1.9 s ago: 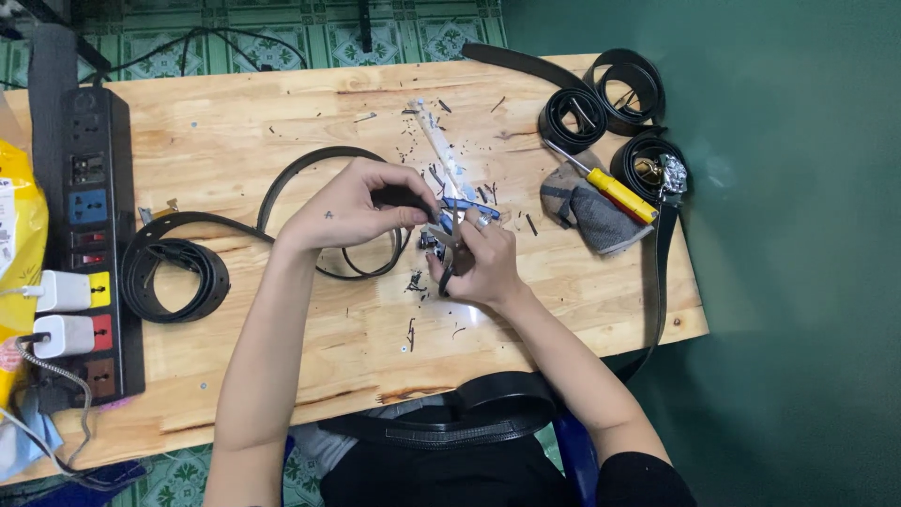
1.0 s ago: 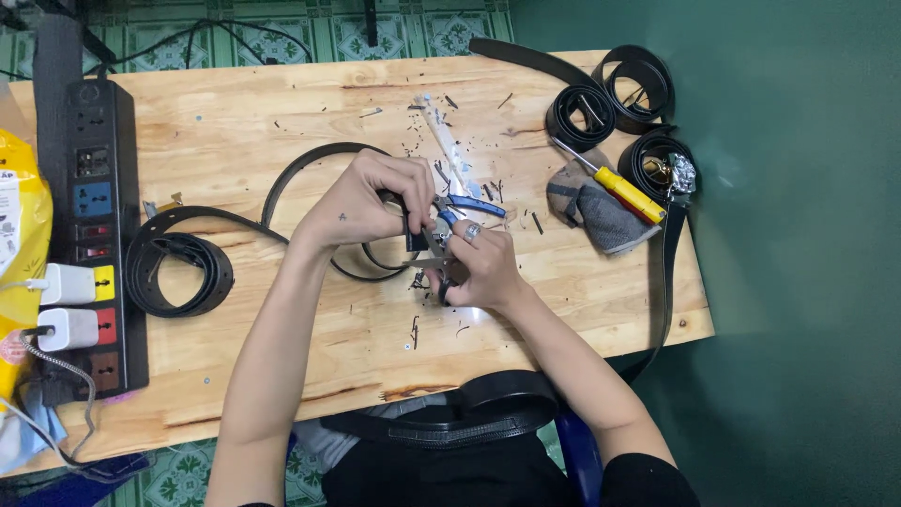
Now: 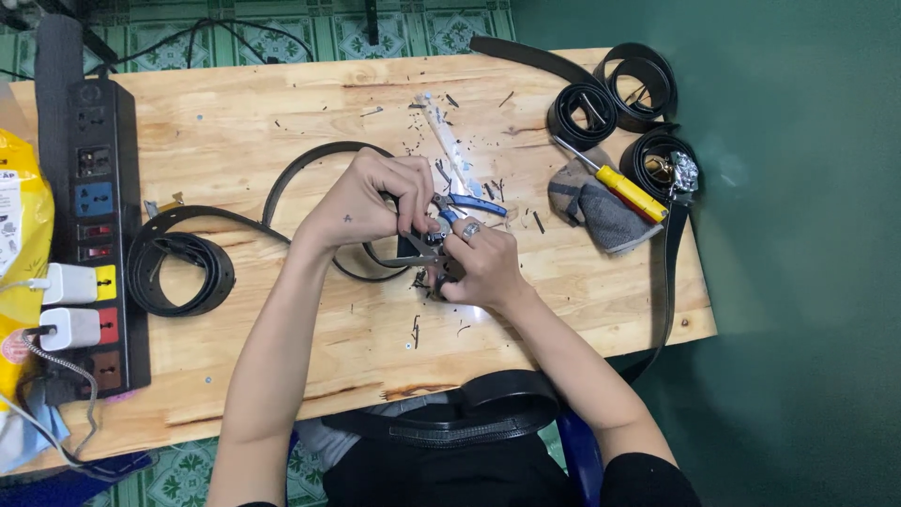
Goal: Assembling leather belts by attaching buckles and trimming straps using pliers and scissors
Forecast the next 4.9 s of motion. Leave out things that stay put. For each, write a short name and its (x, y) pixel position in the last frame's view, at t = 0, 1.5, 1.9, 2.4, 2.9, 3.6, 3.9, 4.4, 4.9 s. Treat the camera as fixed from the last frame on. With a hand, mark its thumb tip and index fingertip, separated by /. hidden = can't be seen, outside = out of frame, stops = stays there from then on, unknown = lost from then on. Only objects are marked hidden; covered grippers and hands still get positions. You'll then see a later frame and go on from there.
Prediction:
black leather belt strap: (341, 146) (331, 148) (330, 148) (314, 156) (328, 163) (320, 168) stops
black-handled scissors: (434, 259) (431, 252) (436, 249) (446, 234) (462, 228) (447, 227) stops
left hand: (443, 230)/(407, 239) (438, 221)/(396, 227) (435, 218)/(393, 223) (414, 193)/(396, 196) (391, 219)/(371, 216) (374, 218)/(378, 218) (373, 217)/(372, 215) (366, 215)/(369, 207) (361, 216)/(364, 207)
right hand: (445, 270)/(455, 259) (446, 262)/(450, 259) (438, 255)/(456, 260) (435, 255)/(460, 255) (442, 247)/(473, 251) (429, 251)/(457, 255) stops

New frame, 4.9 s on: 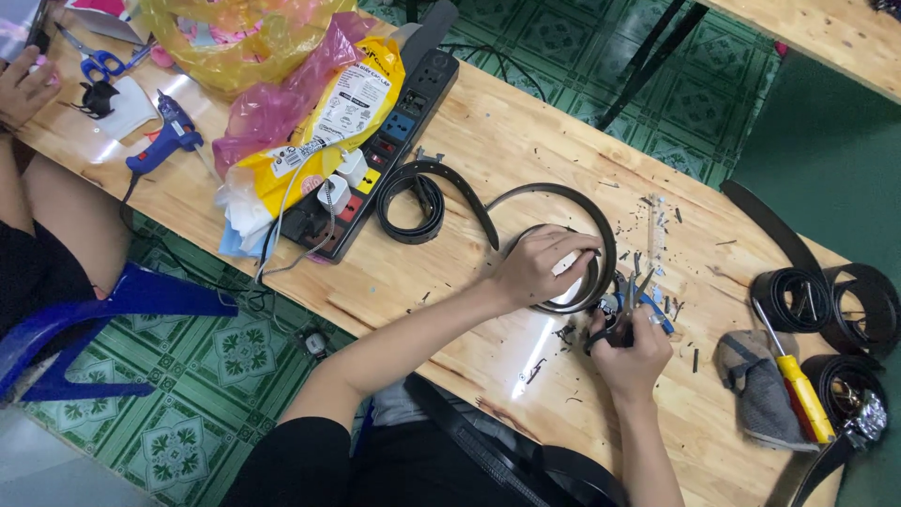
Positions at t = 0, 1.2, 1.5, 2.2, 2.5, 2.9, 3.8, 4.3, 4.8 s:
black leather belt strap: (586, 200) (589, 199) (587, 199) (597, 197) (610, 205) (619, 206) (626, 210) stops
left hand: (592, 252)/(601, 248) (597, 251)/(603, 253) (599, 249)/(600, 248) (598, 247)/(598, 237) (597, 248)/(605, 239) (609, 254)/(623, 252) (617, 280)/(621, 277) (617, 280)/(620, 277) (622, 288)/(626, 286)
right hand: (600, 311)/(619, 333) (606, 304)/(632, 311) (604, 304)/(630, 313) (604, 305)/(638, 308) (610, 312)/(641, 305) (621, 315)/(639, 313) (593, 328)/(611, 330) (594, 325)/(612, 331) (591, 329)/(617, 337)

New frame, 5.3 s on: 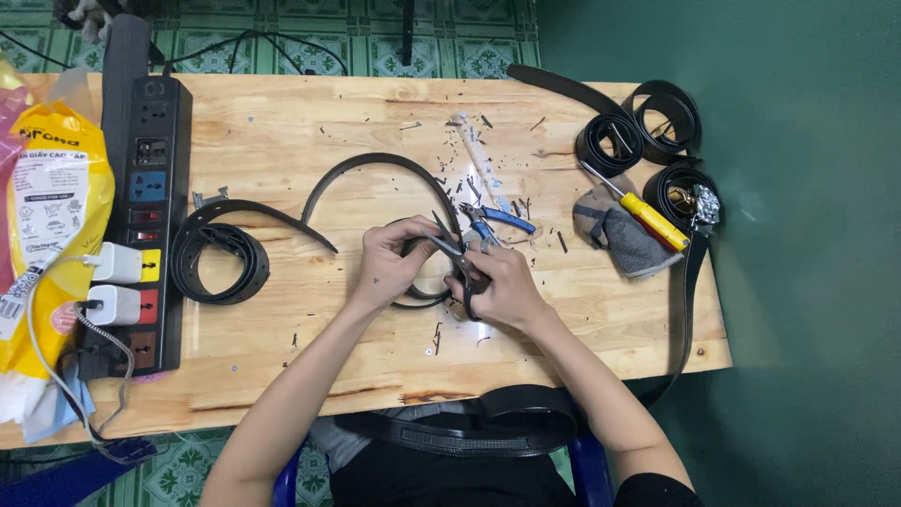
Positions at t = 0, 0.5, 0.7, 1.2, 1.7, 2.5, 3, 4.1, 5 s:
black leather belt strap: (408, 165) (411, 164) (410, 165) (410, 164) (411, 164) (409, 166) (408, 167) (390, 199) (385, 199)
black-handled scissors: (462, 258) (463, 258) (463, 256) (467, 254) (462, 262) (466, 252) (481, 230) (467, 238) (460, 244)
left hand: (446, 238)/(446, 237) (448, 243)/(447, 245) (448, 241)/(449, 242) (436, 228)/(441, 219) (432, 231)/(435, 230) (412, 214)/(420, 195) (404, 209)/(409, 191) (406, 209)/(413, 196) (408, 214)/(414, 202)
right hand: (447, 282)/(474, 282) (450, 285)/(477, 282) (451, 276)/(476, 279) (451, 280)/(481, 276) (449, 285)/(479, 281) (452, 275)/(478, 273) (472, 256)/(489, 252) (480, 264)/(472, 240) (478, 266)/(459, 238)

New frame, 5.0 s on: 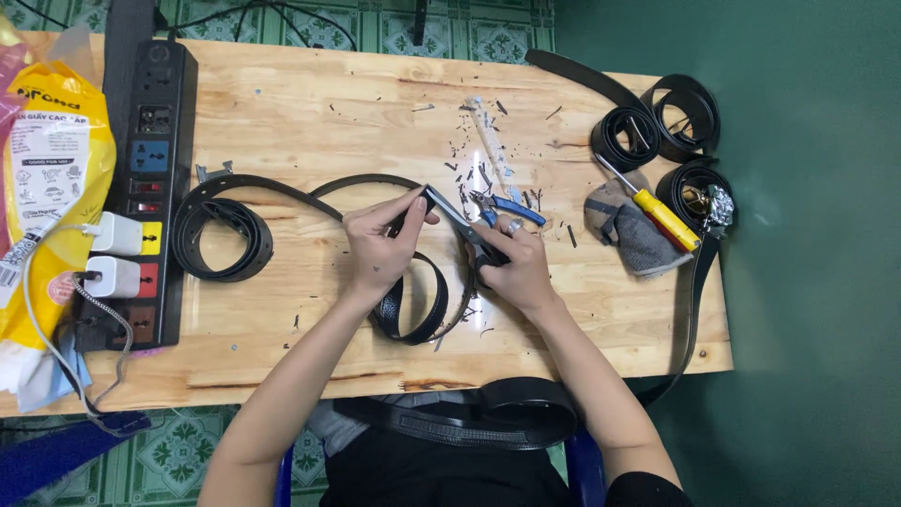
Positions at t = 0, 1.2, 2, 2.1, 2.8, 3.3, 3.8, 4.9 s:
right hand: (487, 256)/(470, 226) (488, 258)/(476, 233) (488, 255)/(472, 226) (489, 255)/(473, 227) (491, 258)/(474, 231) (474, 255)/(464, 238) (447, 262)/(455, 252) (476, 246)/(477, 238)

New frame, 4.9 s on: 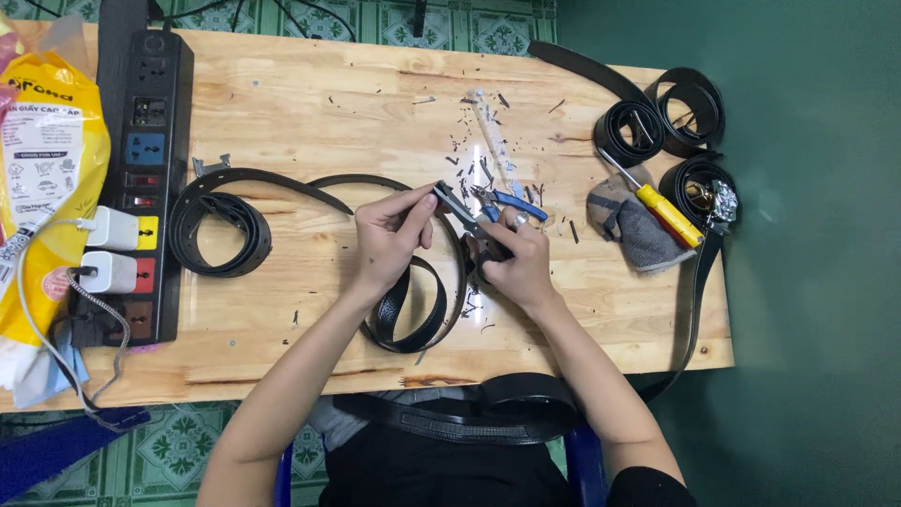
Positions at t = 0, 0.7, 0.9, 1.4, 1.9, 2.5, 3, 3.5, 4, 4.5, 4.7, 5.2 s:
left hand: (431, 200)/(436, 184) (432, 200)/(438, 183) (431, 199)/(438, 182) (431, 203)/(438, 184) (441, 207)/(446, 191) (445, 210)/(452, 195) (451, 215)/(460, 199) (446, 209)/(457, 196) stops
right hand: (478, 242)/(479, 234) (475, 240)/(476, 232) (474, 240)/(478, 235) (462, 247)/(474, 237) (463, 246)/(477, 239) (466, 243)/(481, 242) (466, 243)/(484, 247) (479, 255)/(487, 247) (489, 261)/(488, 247) (491, 258)/(489, 246) (489, 256)/(489, 246) (483, 255)/(486, 244)

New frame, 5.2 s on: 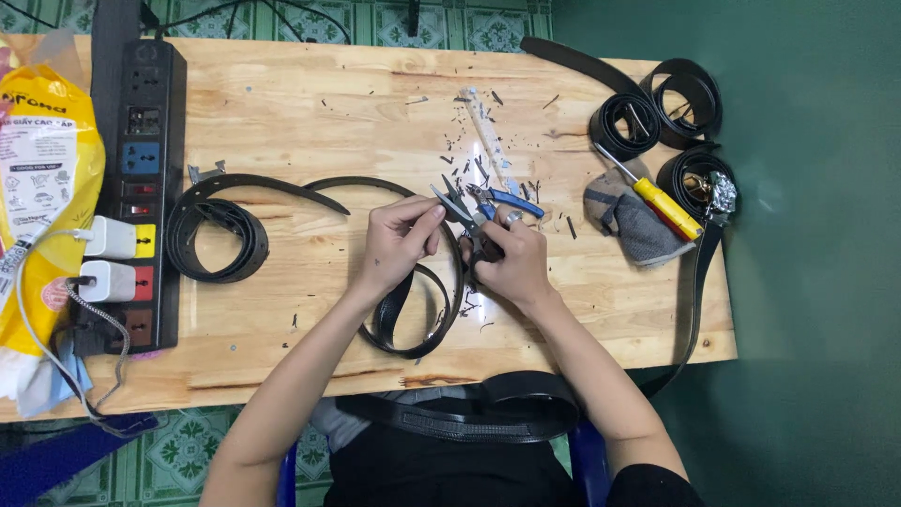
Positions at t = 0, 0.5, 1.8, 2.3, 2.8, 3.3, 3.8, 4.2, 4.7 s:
black leather belt strap: (391, 186) (391, 186) (393, 187) (392, 187) (393, 185) (393, 185) (384, 183) (371, 183) (366, 182)
left hand: (440, 209)/(451, 197) (441, 209)/(452, 197) (443, 212)/(453, 201) (436, 208)/(447, 193) (444, 212)/(447, 198) (441, 203)/(448, 188) (426, 196)/(437, 192) (418, 191)/(425, 183) (417, 189)/(424, 181)
right hand: (479, 253)/(481, 241) (459, 248)/(476, 249) (473, 249)/(480, 241) (472, 244)/(483, 239) (480, 251)/(480, 238) (480, 238)/(489, 242) (481, 250)/(485, 245) stops

